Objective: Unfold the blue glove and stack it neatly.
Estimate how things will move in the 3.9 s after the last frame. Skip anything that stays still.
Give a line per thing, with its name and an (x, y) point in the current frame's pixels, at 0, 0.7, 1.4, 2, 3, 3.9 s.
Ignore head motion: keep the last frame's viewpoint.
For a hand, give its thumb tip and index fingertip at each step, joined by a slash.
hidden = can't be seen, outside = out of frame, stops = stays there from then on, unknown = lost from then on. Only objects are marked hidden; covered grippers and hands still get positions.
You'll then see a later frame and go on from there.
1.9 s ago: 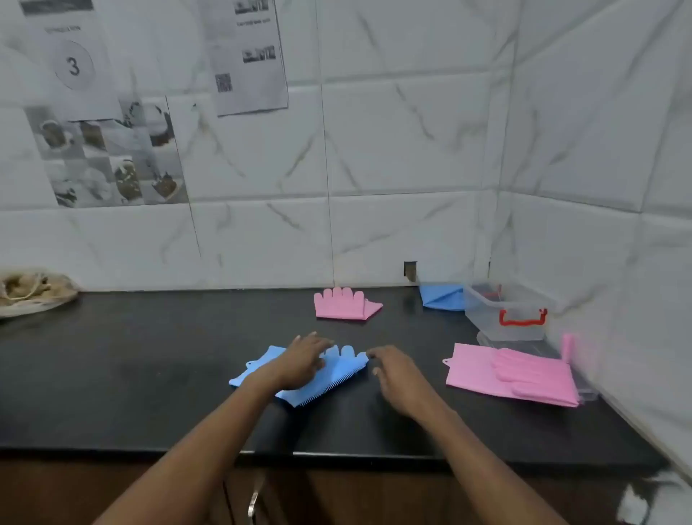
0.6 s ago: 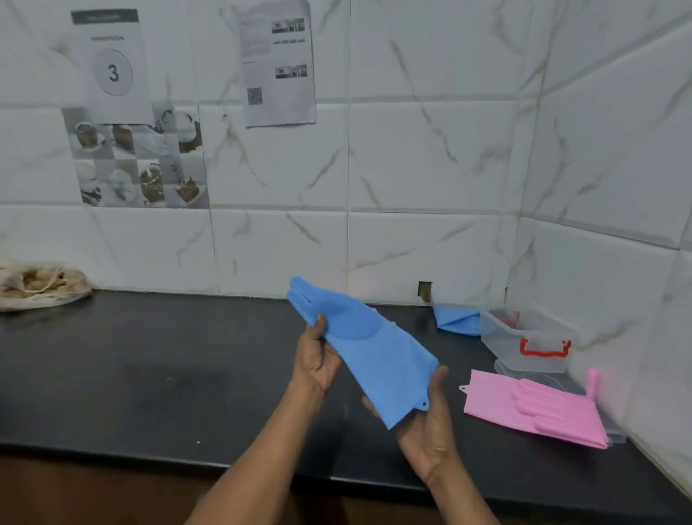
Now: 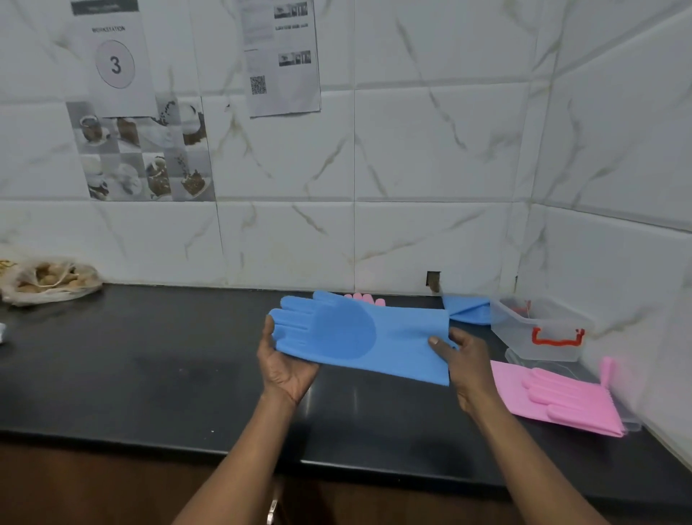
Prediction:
blue silicone glove: (364, 339) (359, 385) (364, 385) (358, 386) stops
blue silicone glove: (467, 308) (467, 308) (467, 308) (464, 302) (418, 315) (411, 300)
left hand: (282, 311)/(312, 307) (290, 367)/(288, 364) (312, 359)/(308, 347) (341, 381)/(343, 378) (336, 385)/(341, 382) (334, 384)/(340, 374)
right hand: (427, 339)/(432, 328) (427, 376)/(435, 364) (436, 369)/(431, 354) (455, 322)/(454, 303) (417, 316)/(424, 318) (428, 290)/(415, 281)

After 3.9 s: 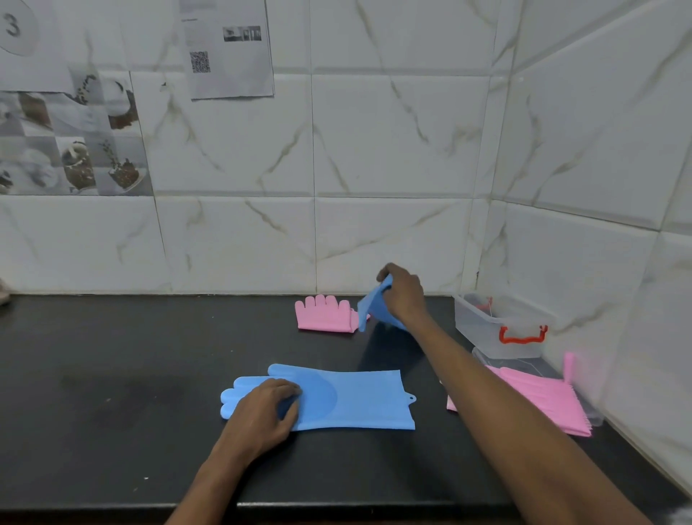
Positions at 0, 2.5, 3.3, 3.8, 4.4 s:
blue silicone glove: (378, 304) (325, 355) (312, 402) (313, 401) (329, 401)
left hand: (296, 403)/(303, 390) (252, 336)/(272, 333) (241, 393)/(232, 395) (243, 384)/(227, 395) (269, 372)/(248, 353)
right hand: (396, 292)/(382, 283) (395, 351)/(400, 348) (388, 389)/(393, 394) (391, 377)/(398, 368) (399, 382)/(405, 389)

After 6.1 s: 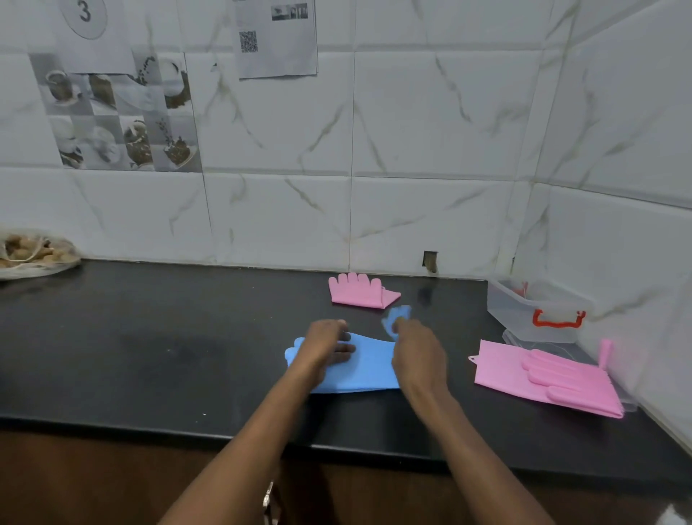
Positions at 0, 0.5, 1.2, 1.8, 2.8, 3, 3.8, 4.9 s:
blue silicone glove: (357, 388) (378, 348) (376, 353) (325, 357) (319, 357) (317, 362) (273, 326) (302, 330)
blue silicone glove: (362, 364) (348, 362) (318, 354) (304, 374) (307, 379) (312, 375) (265, 331) (301, 338)
left hand: (345, 327)/(353, 330) (344, 352)/(356, 335) (369, 368)/(365, 357) (330, 312)/(333, 343) (307, 333)/(310, 335) (307, 337)/(312, 330) (231, 318)/(215, 311) (269, 364)/(287, 327)
right hand: (410, 341)/(399, 327) (384, 368)/(373, 365) (383, 364)/(408, 368) (351, 356)/(351, 338) (316, 364)/(309, 363) (341, 344)/(344, 362) (277, 329)/(286, 332) (301, 362)/(320, 323)

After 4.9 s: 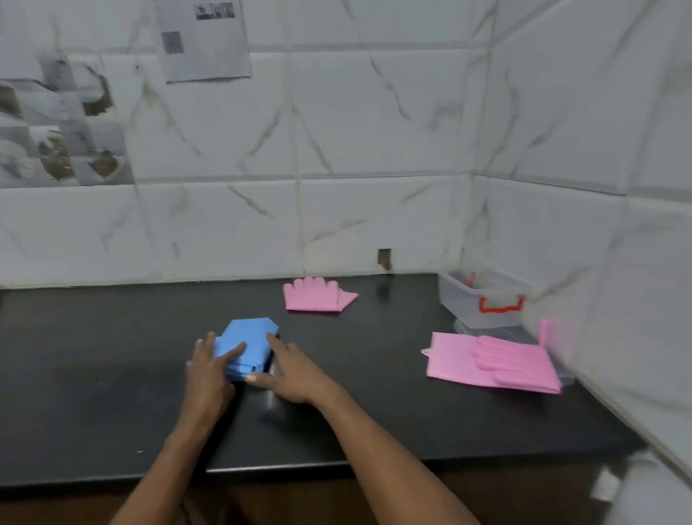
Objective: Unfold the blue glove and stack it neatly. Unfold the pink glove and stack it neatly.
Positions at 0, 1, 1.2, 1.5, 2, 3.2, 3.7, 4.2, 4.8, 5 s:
pink silicone glove: (495, 363) (498, 362) (438, 366) (421, 368) (432, 365) (392, 319) (379, 311) (333, 304) (347, 321) (350, 326)
left hand: (218, 385)/(235, 343) (267, 376)/(271, 357) (268, 378)/(271, 356) (265, 377)/(272, 355) (446, 391)/(442, 354) (384, 259)/(390, 247) (308, 269)/(329, 281) (309, 289)/(328, 279) (311, 292)/(318, 288) (300, 305)/(303, 297)
right hand: (249, 379)/(270, 335) (436, 350)/(427, 347) (379, 377)/(378, 378) (474, 365)/(470, 350) (506, 386)/(500, 367) (424, 310)/(405, 303) (378, 261)/(369, 238) (334, 296)/(322, 281) (376, 358)/(372, 334) (409, 341)/(407, 330)

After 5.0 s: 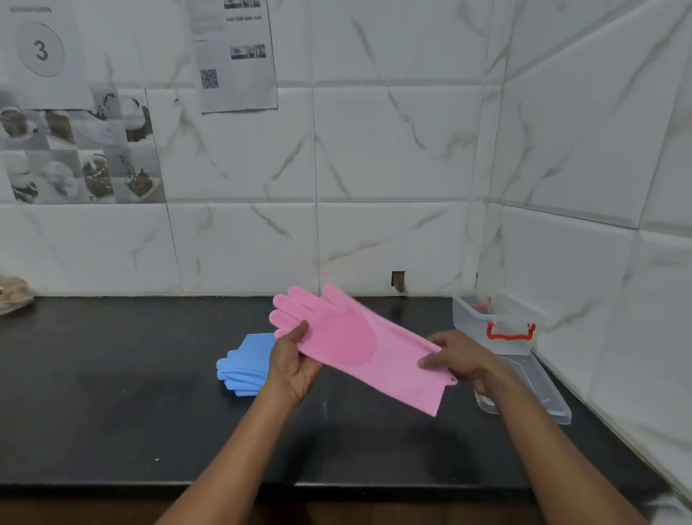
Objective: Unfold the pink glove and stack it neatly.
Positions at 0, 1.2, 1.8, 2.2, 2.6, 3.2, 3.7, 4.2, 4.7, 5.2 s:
pink silicone glove: (362, 346) (371, 398) stops
pink silicone glove: (334, 315) (334, 315) (334, 315) (334, 315) (338, 306) (358, 310) (394, 323) (359, 338) (359, 335) (368, 353)
left hand: (314, 323)/(317, 316) (347, 399)/(346, 374) (342, 392)/(337, 380) (309, 324)/(315, 320) (327, 316)/(308, 315) (340, 304)/(341, 299) (352, 317)/(370, 297) (345, 329)/(361, 327) (341, 329)/(372, 321) (267, 312)/(313, 313)
right hand: (420, 365)/(419, 354) (438, 378)/(436, 350) (400, 390)/(415, 363) (401, 380)/(412, 365) (396, 384)/(408, 372) (399, 383)/(411, 381) (397, 345)/(394, 341) (356, 366)/(346, 337) (367, 340)/(381, 333) (434, 338)/(432, 327)

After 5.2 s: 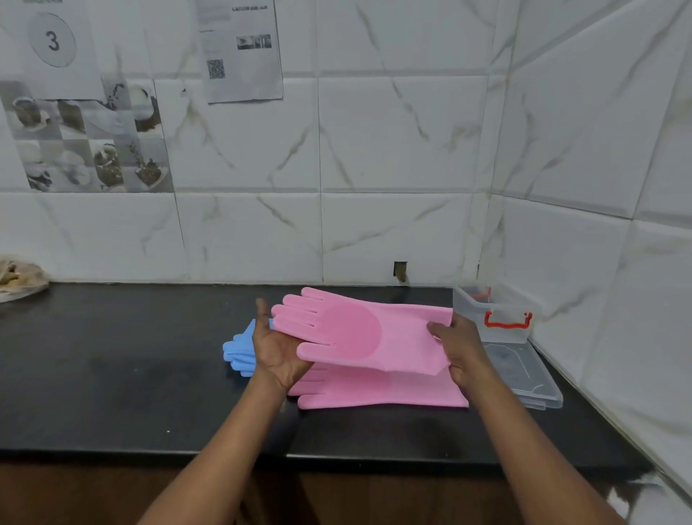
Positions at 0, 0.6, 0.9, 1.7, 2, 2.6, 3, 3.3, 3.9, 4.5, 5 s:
pink silicone glove: (365, 333) (373, 305) (365, 304) (368, 382) (373, 371) (373, 375) (370, 376) (376, 376) (374, 378) (375, 379) (368, 374)
left hand: (271, 296)/(315, 298) (311, 307)/(312, 295) (293, 300)/(305, 289) (293, 362)/(289, 359) (300, 349)/(299, 344) (299, 350)/(299, 350) (319, 399)/(327, 386) (316, 401)/(328, 388) (319, 403)/(329, 391) (328, 400)/(337, 384) (374, 406)/(394, 398)
right hand: (431, 324)/(430, 314) (442, 293)/(438, 286) (436, 295)/(428, 285) (433, 374)/(452, 368) (442, 365)/(451, 364) (440, 378)/(446, 371) (442, 373)/(451, 365) (445, 374)/(456, 358) (451, 385)/(460, 371) (460, 383)/(474, 401) (437, 383)/(450, 380)

